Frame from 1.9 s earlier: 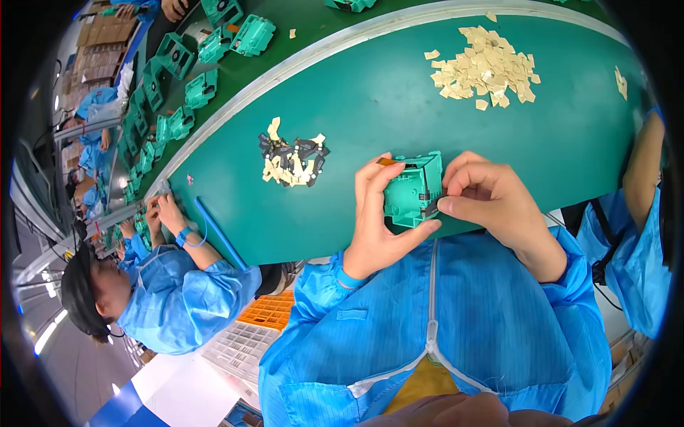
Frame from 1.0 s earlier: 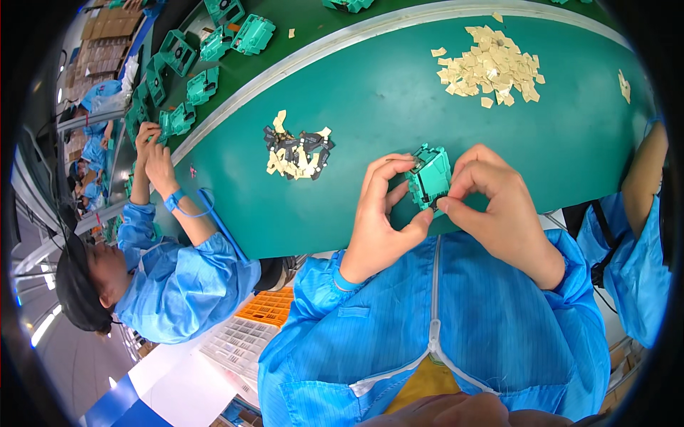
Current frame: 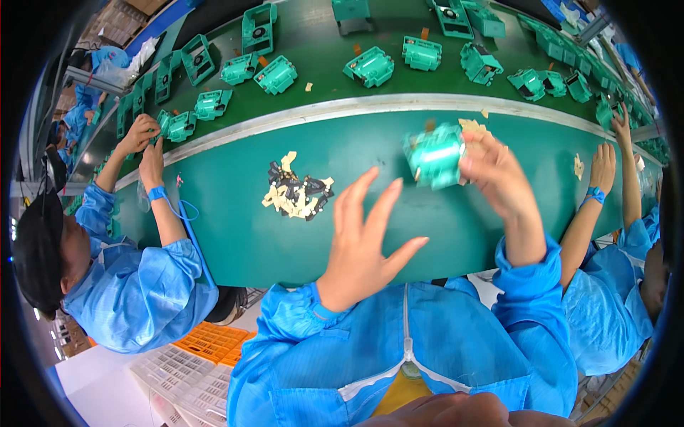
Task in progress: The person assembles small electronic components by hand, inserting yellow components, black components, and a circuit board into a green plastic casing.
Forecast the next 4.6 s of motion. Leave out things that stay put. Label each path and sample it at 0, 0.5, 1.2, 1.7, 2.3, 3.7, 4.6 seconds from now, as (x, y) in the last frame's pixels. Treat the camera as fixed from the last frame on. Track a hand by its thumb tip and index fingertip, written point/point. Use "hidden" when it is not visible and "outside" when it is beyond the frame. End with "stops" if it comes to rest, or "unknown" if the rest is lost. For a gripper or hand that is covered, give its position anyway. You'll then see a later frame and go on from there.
green plastic casing: (435, 156) (381, 28) (383, 36) stops
black flexible circuit strip: hidden hidden (327, 180) (337, 168) (412, 166) (477, 154) (494, 146)
left hand: (414, 236)/(398, 183) (316, 214)/(300, 193) (324, 193)/(317, 178) (324, 182)/(311, 166) (405, 163)/(396, 149) (472, 158)/(473, 154) (482, 157)/(479, 151)
right hand: (464, 160)/(458, 137) (388, 21)/(404, 18) (336, 178)/(342, 172) (348, 171)/(351, 166) (417, 170)/(413, 167) (480, 161)/(478, 158) (505, 149)/(499, 143)

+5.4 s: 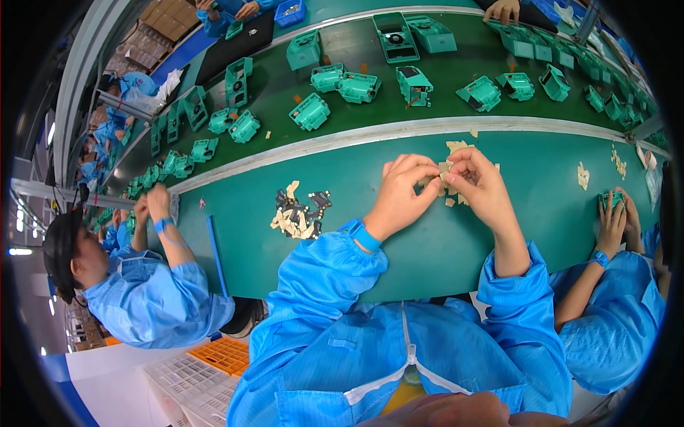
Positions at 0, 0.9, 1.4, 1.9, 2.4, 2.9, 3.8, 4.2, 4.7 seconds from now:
green plastic casing: (414, 85) (414, 85) (414, 85) (414, 85) (414, 85) (414, 85) (414, 85) (414, 85) (443, 201)
black flexible circuit strip: (444, 172) (447, 172) (455, 175) (460, 170) (460, 166) (468, 170) (457, 174) (421, 78) (393, 149)
left hand: (437, 183)/(436, 174) (442, 179)/(443, 176) (449, 180)/(450, 178) (455, 178)/(456, 176) (455, 173)/(454, 170) (461, 177)/(463, 175) (449, 190)/(454, 182) (433, 216)/(434, 197) (403, 213)/(396, 197)
right hand: (450, 178)/(446, 164) (452, 179)/(455, 175) (458, 181)/(462, 177) (464, 176)/(468, 174) (466, 174)/(468, 168) (474, 175)/(478, 173) (458, 166)/(466, 182) (416, 90)/(421, 79) (435, 189)/(400, 150)

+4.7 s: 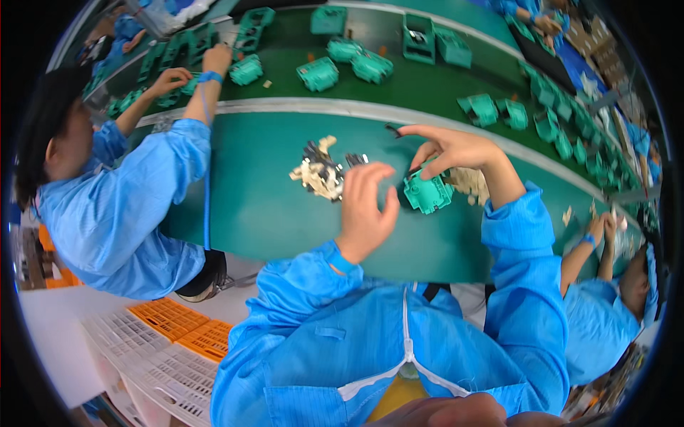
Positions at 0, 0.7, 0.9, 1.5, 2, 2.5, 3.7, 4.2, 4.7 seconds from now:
green plastic casing: (427, 190) (425, 209) (433, 215) (428, 227) (430, 228) (430, 228) (428, 226) stops
black flexible circuit strip: (394, 131) (469, 228) (464, 229) (454, 239) (451, 241) stops
left hand: (390, 190)/(389, 173) (418, 244)/(414, 194) (432, 239)/(433, 183) (425, 240)/(429, 203) (427, 242)/(430, 204) (428, 244)/(429, 207) (428, 242)/(427, 206) (428, 243)/(429, 208) (422, 243)/(427, 207)
right hand: (425, 177)/(398, 134) (469, 230)/(469, 231) (466, 229)/(466, 231) (446, 243)/(455, 242) (445, 245)/(449, 244) stops

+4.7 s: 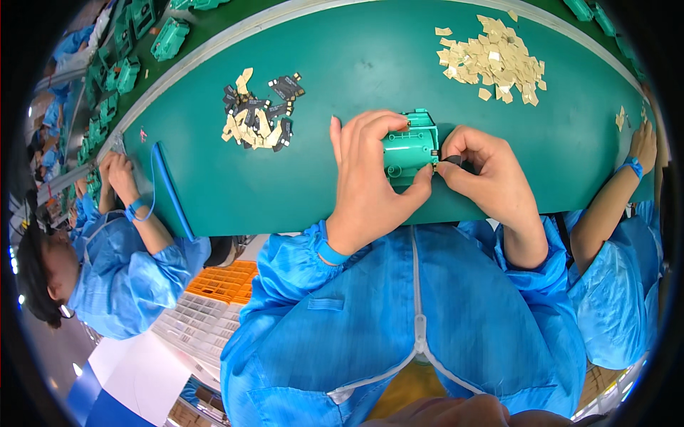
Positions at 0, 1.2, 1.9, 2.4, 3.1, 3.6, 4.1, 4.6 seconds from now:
green plastic casing: (410, 147) (403, 168) (410, 173) (410, 173) (419, 175) (431, 154) (418, 135) outside
black flexible circuit strip: (451, 161) (417, 193) (421, 206) (419, 205) (421, 203) (466, 163) hidden hidden
left hand: (416, 168)/(405, 121) (411, 217)/(385, 129) (405, 216)/(383, 139) (398, 213)/(390, 147) (406, 209)/(390, 140) (444, 200)/(398, 109) (423, 180)/(404, 112) (386, 159)/(368, 122)
right hand: (442, 168)/(452, 167) (427, 198)/(432, 197) (432, 214)/(438, 211) (432, 213)/(442, 213) (435, 200)/(464, 176) (475, 137)/(473, 122) (444, 156)/(452, 115) outside

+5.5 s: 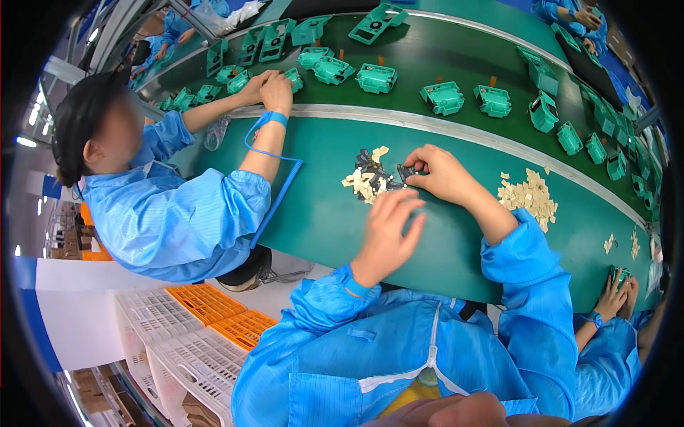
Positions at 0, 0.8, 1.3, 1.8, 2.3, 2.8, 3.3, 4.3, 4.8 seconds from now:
black flexible circuit strip: (408, 171) (437, 170) (505, 181) (534, 180) (539, 184) (546, 183) (541, 189) (544, 192) (547, 195)
left hand: (421, 218)/(420, 204) (404, 168)/(405, 155) (493, 164)/(492, 159) (533, 178)/(530, 167) (533, 186)/(536, 182) (528, 178)/(523, 176) (532, 194)/(529, 187) (538, 194)/(540, 192) (542, 198)/(544, 195)
right hand: (411, 180)/(413, 167) (433, 162)/(432, 161) (515, 185)/(511, 178) (534, 184)/(531, 180) (544, 191)/(545, 189) (550, 190)/(545, 186) (550, 191)/(543, 185) (547, 197)/(547, 196) (550, 201)/(549, 198)

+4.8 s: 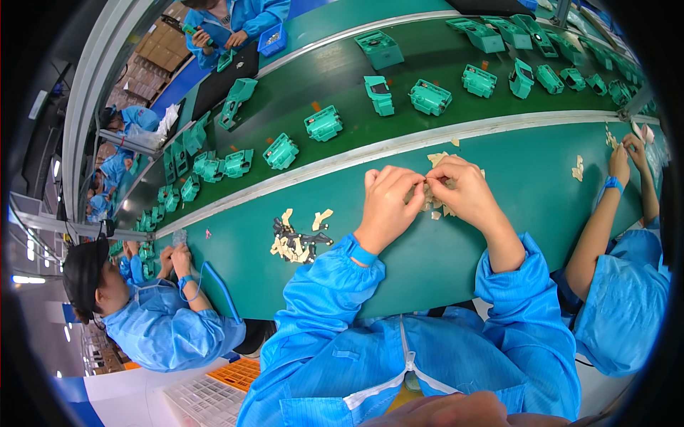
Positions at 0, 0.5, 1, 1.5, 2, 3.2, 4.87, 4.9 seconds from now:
green plastic casing: (378, 95) (378, 95) (378, 95) (378, 95) (379, 113) (421, 274) (414, 263) (415, 263)
black flexible circuit strip: (425, 179) (422, 179) (412, 181) (406, 203) hidden (464, 220) (449, 277) (449, 277)
left hand: (419, 187)/(419, 183) (424, 183)/(424, 179) (407, 197)/(407, 195) (390, 225)/(386, 218) (364, 268)/(357, 260) (421, 292)/(415, 254) (423, 289)/(403, 233) (423, 288)/(403, 233)
right hand: (433, 183)/(432, 179) (452, 169)/(454, 169) (450, 167)/(449, 174) (396, 194)/(411, 201) (374, 101)/(390, 63) (465, 236)/(465, 221) (442, 284)/(450, 275) (442, 284)/(450, 275)

